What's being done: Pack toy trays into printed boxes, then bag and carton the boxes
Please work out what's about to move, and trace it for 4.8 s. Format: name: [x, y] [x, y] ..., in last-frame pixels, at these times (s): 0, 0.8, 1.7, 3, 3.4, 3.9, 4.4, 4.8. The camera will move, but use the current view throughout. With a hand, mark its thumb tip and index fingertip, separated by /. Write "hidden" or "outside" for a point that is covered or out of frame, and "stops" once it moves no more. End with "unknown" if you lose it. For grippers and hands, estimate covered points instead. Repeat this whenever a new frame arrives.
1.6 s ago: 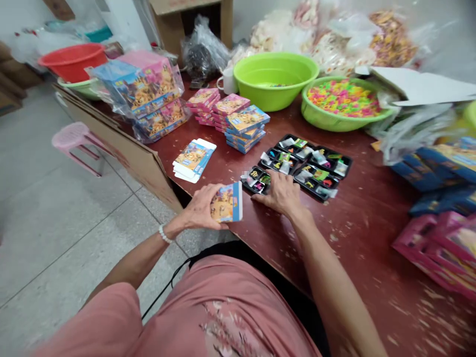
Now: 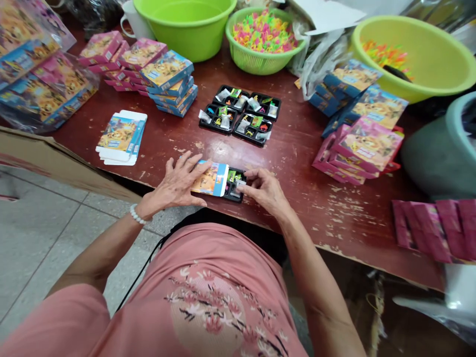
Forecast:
blue printed toy box: [211, 179] [212, 185] [224, 228] [224, 228] [226, 231] [227, 182] stops
black toy tray: [234, 184] [212, 180] hidden hidden hidden hidden hidden hidden
left hand: [207, 206]/[211, 163] [214, 196]/[210, 179] [218, 215]/[207, 210] [229, 216]/[226, 211] [232, 223]/[239, 215] [225, 182]/[233, 173] [220, 182]/[237, 172] [220, 180]/[239, 170]
right hand: [237, 185]/[243, 176] [236, 192]/[252, 171] [245, 213]/[249, 208] [247, 221]/[249, 216] [246, 225]/[249, 221] [412, 186]/[407, 177] unknown

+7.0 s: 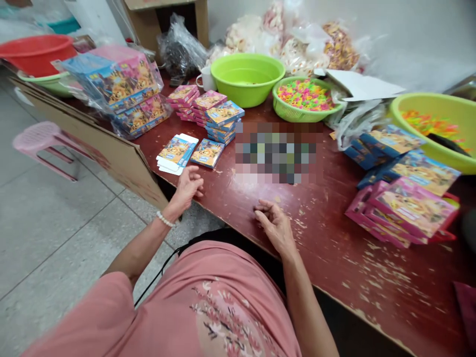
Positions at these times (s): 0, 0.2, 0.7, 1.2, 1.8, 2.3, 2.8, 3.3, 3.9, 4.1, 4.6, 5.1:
blue printed toy box: [176, 151] [181, 149] [179, 148] [236, 182] [251, 210] [241, 226] [256, 215] [253, 228] [252, 235] [250, 239] [250, 245] [255, 251]
left hand: [202, 176]/[195, 165] [187, 164]/[177, 148] [185, 157]/[165, 137] [225, 203]/[225, 171] [248, 223]/[252, 197] [240, 250]/[268, 228] [256, 224]/[254, 223] [257, 212]/[252, 222] [250, 229]/[244, 201] [248, 226]/[250, 214] [254, 224]/[252, 219] [263, 225]/[254, 227]
right hand: [256, 210]/[258, 201] [255, 210]/[255, 203] [255, 211]/[255, 203] [254, 202]/[260, 187] [264, 212]/[270, 215] [249, 235]/[248, 229] [259, 213]/[263, 206] [277, 220]/[267, 218] [274, 232]/[278, 221] [275, 232]/[273, 227] [273, 237]/[273, 237] [276, 237]/[280, 242]

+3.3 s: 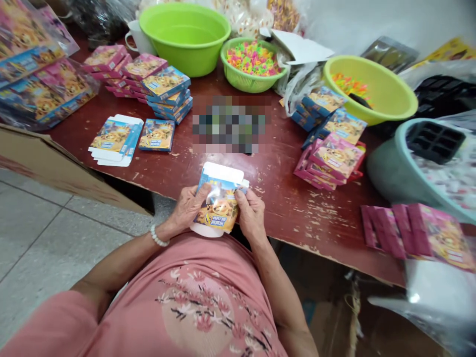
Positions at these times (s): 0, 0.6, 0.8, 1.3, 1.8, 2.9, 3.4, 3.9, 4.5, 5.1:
blue printed toy box: [217, 202] [219, 209] [218, 213] [218, 219] [222, 223] [229, 230] [231, 229] [232, 227] [227, 227] [228, 229]
left hand: [215, 186]/[215, 197] [213, 204]/[204, 178] [211, 201]/[212, 190] [215, 198]/[215, 194] [222, 197]/[216, 201] [224, 207]/[219, 208] [224, 205]/[219, 206] [222, 204]/[218, 206] [219, 214]/[223, 210] [218, 227]/[241, 205]
right hand: [235, 190]/[228, 190] [235, 201]/[238, 190] [237, 201]/[236, 196] [235, 206]/[235, 206] [235, 206]/[241, 209] [372, 183]/[364, 184] [351, 167]/[358, 170] [355, 180]/[355, 183] [234, 213]/[238, 198] [230, 217]/[241, 210]

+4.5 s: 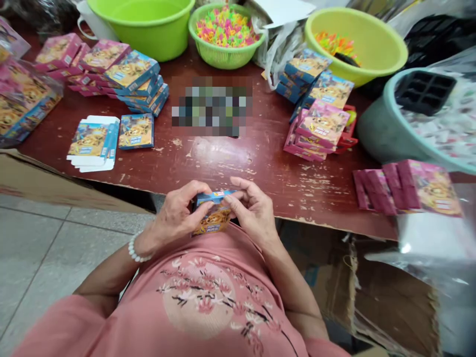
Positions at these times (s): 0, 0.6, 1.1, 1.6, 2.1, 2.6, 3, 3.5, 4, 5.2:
blue printed toy box: [213, 212] [216, 213] [212, 214] [200, 174] [202, 166] [204, 167] [207, 176] [193, 163] [202, 157] [208, 171]
black toy tray: [223, 121] [223, 121] [223, 121] [226, 120] [228, 120] [240, 146] [240, 146] [236, 147] [223, 158] hidden
left hand: [210, 202]/[212, 197] [209, 214]/[227, 189] [208, 212]/[221, 203] [169, 177]/[180, 173] [203, 188]/[189, 151] [198, 186]/[193, 149] [208, 192]/[201, 157] [197, 188]/[194, 146] [198, 180]/[197, 139] [205, 186]/[209, 158]
right hand: [222, 198]/[227, 183] [219, 202]/[231, 194] [216, 202]/[225, 193] [233, 169]/[224, 162] [226, 132]/[228, 131] [220, 165]/[218, 164] [207, 180]/[202, 178] [233, 164]/[238, 132] [219, 177]/[222, 140] [210, 173]/[212, 168]

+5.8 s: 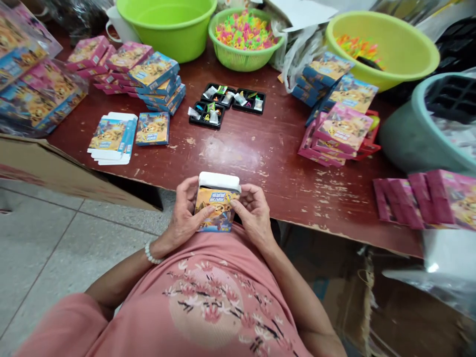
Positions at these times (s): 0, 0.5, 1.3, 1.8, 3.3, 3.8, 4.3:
blue printed toy box: [216, 206] [213, 212] [212, 212] [212, 217] [235, 171] [232, 170] [228, 171]
left hand: [215, 206]/[200, 179] [203, 199]/[197, 189] [205, 195]/[202, 194] [209, 208]/[213, 202] [217, 171]/[224, 164] stops
right hand: [230, 201]/[239, 191] [230, 197]/[235, 192] [223, 195]/[227, 196] [227, 205]/[226, 201] [369, 153]/[371, 156] [358, 164]/[355, 164] [229, 169]/[238, 159]

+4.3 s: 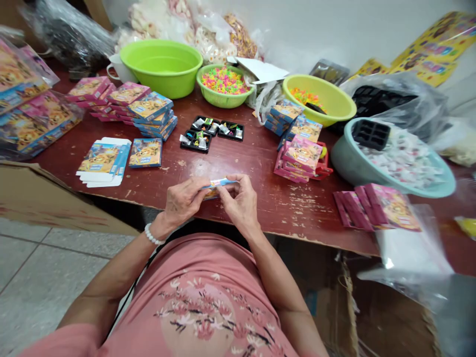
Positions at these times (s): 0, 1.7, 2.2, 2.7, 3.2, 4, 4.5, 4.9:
blue printed toy box: [217, 187] [146, 150] stops
blue printed toy box: [103, 159] [113, 155] [106, 153] [151, 184] [177, 204] [204, 198] [211, 212] [210, 217]
left hand: [207, 188]/[212, 184] [123, 159]/[89, 150] [110, 154]/[78, 141] [142, 181]/[135, 185] [181, 224]/[196, 197] [209, 200]/[205, 194] [207, 207]/[196, 188] [204, 197]/[199, 196]
right hand: [217, 186]/[224, 177] [157, 147]/[161, 135] [160, 170]/[158, 151] [161, 179]/[160, 164] [184, 208]/[185, 203] [215, 188]/[209, 188] [225, 199]/[227, 188] [226, 195]/[227, 190]

